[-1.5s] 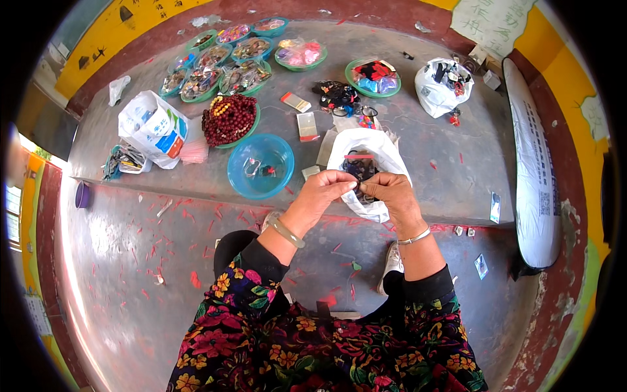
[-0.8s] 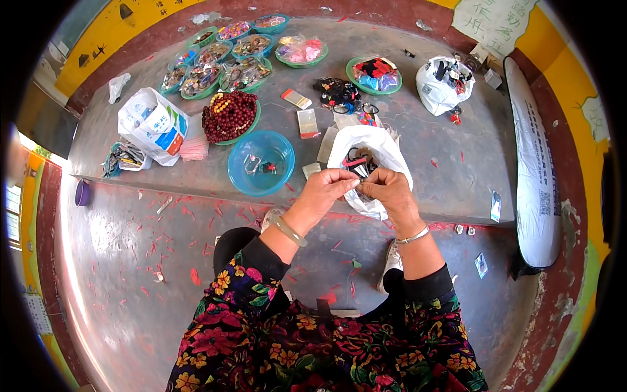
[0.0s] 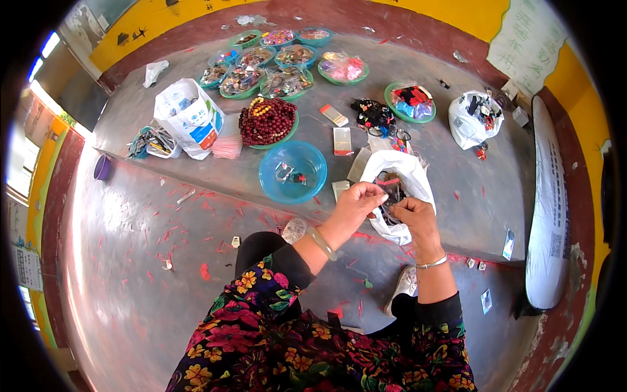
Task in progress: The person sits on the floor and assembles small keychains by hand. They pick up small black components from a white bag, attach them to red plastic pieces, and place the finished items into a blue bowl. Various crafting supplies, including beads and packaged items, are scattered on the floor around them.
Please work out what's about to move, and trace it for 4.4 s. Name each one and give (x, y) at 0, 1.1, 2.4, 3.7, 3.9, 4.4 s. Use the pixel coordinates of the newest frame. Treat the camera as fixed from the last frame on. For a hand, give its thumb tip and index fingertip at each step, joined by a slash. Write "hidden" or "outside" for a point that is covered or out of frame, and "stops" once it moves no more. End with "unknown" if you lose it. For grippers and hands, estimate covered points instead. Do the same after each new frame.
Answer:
small clear plastic packet with red strip: (389, 193) (384, 190) (382, 204) (378, 220) (376, 218) (380, 214)
left hand: (383, 196)/(382, 197) (382, 198)/(386, 201) (380, 195)/(388, 195) (377, 219)/(373, 222) (375, 224)/(371, 224) (378, 215)/(379, 217)
right hand: (393, 210)/(393, 212) (398, 204)/(398, 201) (393, 219)/(394, 217) (392, 220)/(385, 211) (387, 226)/(383, 221) (390, 221)/(391, 221)

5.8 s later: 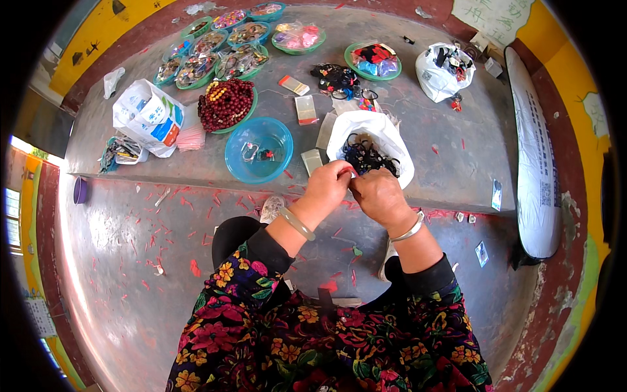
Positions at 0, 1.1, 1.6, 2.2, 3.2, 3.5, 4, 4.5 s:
small clear plastic packet with red strip: (350, 174) (356, 186) (358, 191) (358, 181) (354, 202) stops
brown fuzzy hair tie: hidden (361, 139) (363, 140) (389, 147) (371, 205) (369, 202) (365, 209) (364, 207)
left hand: (348, 172)/(349, 169) (350, 187)/(352, 182) (350, 191)/(352, 187) (355, 184)/(360, 183) (347, 196)/(352, 198) (345, 191)/(351, 193) (344, 196)/(349, 198) (343, 187)/(351, 190)
right hand: (356, 188)/(360, 190) (370, 153)/(368, 147) (365, 146)/(367, 144) (402, 152)/(401, 145) (383, 222)/(366, 183) (381, 224)/(364, 180) (378, 231)/(360, 189) (375, 225)/(361, 186)

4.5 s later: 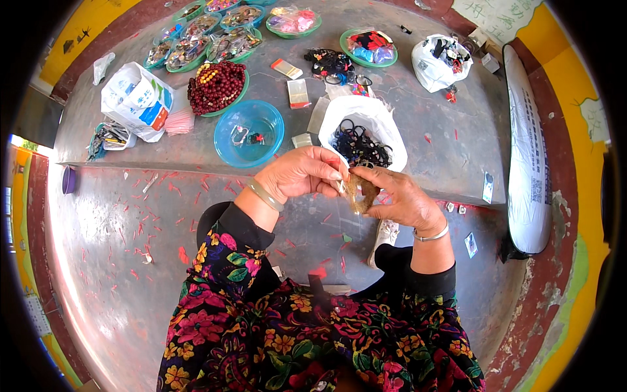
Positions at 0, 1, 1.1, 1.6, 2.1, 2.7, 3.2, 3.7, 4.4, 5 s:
brown fuzzy hair tie: (360, 192) (351, 169) (352, 169) (350, 166) (355, 175) (367, 175) (367, 170) (368, 177) (363, 181) (365, 176)
left hand: (338, 171)/(346, 175) (344, 174)/(346, 176) (343, 175)/(344, 176) (343, 171)/(346, 173) (350, 174)/(354, 174) (354, 170)/(360, 173) (358, 174)/(366, 172) (358, 187)/(365, 181) (359, 192)/(366, 184) (362, 184)/(367, 178)
right hand: (369, 211)/(356, 171) (367, 171)/(363, 159) (367, 170)/(363, 161) (365, 171)/(364, 167) (366, 179)/(365, 177) (365, 175)/(368, 167) (366, 170)/(373, 165) (375, 187)/(370, 168) (370, 184)/(367, 175) (372, 178)/(369, 166)

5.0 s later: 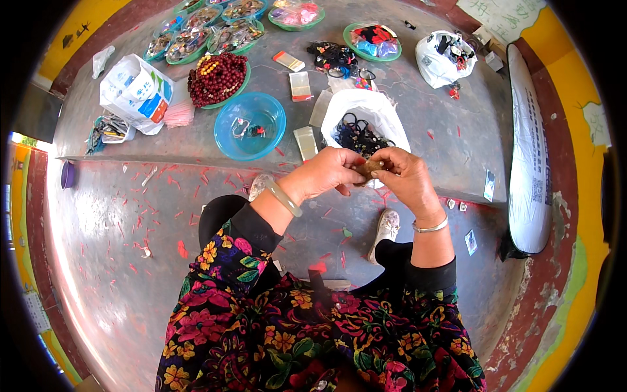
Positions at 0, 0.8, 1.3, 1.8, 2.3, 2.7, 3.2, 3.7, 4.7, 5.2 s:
small clear plastic packet with red strip: (347, 188) (350, 185) (351, 185) (351, 184) (353, 184) (352, 183) (351, 180) stops
brown fuzzy hair tie: (368, 171) (366, 168) (364, 171) (364, 170) (364, 174) (362, 177) (357, 175) stops
left hand: (365, 179)/(370, 173) (366, 174)/(372, 164) (367, 174)/(373, 167) (367, 171)/(373, 164) (368, 171)/(374, 164) (365, 160)/(372, 165) (360, 150)/(366, 167) (360, 149)/(368, 164) (357, 145)/(367, 154) (359, 148)/(369, 158)

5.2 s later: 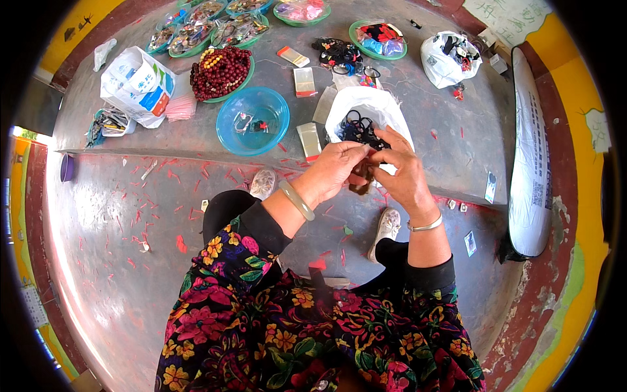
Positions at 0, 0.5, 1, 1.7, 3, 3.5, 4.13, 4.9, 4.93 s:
small clear plastic packet with red strip: (360, 176) (359, 176) (364, 169) (366, 164) (390, 146) (391, 144) (364, 154) stops
brown fuzzy hair tie: (361, 177) (360, 177) (365, 174) (365, 170) (386, 150) (389, 147) (364, 163) stops
left hand: (365, 146)/(375, 156) (366, 145)/(374, 157) (369, 154)/(377, 149) (367, 150)/(373, 143) (377, 160)/(377, 167) (372, 162)/(373, 165) (366, 143)/(373, 140) (362, 137)/(370, 138) (362, 137)/(371, 138)
right hand: (378, 168)/(374, 162) (378, 168)/(373, 161) (377, 159)/(379, 147) (379, 152)/(378, 149) (410, 137)/(406, 139) (412, 137)/(408, 134) (376, 146)/(373, 141) (384, 144)/(380, 144) (384, 144)/(380, 144)

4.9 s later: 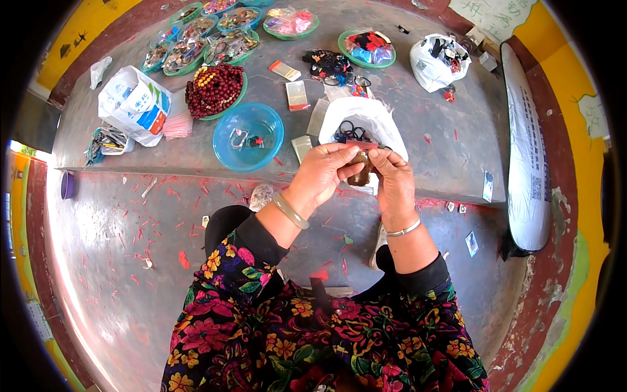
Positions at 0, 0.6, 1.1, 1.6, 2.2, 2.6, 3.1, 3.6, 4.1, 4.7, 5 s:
left hand: (353, 148)/(362, 148) (349, 149)/(356, 152) (357, 156)/(361, 154) (350, 152)/(356, 151) (353, 150)/(361, 150) (347, 147)/(355, 147) (348, 146)/(355, 146) (350, 151)/(359, 150) (353, 157)/(358, 158) (350, 165)/(357, 159) (349, 168)/(357, 163)
right hand: (375, 153)/(372, 153) (366, 153)/(363, 147) (369, 153)/(367, 149) (369, 151)/(364, 149) (376, 148)/(372, 146) (373, 151)/(372, 148) (373, 151)/(370, 148) (373, 153)/(369, 152) (365, 159)/(364, 151) (361, 162)/(360, 157) (362, 164)/(361, 160)

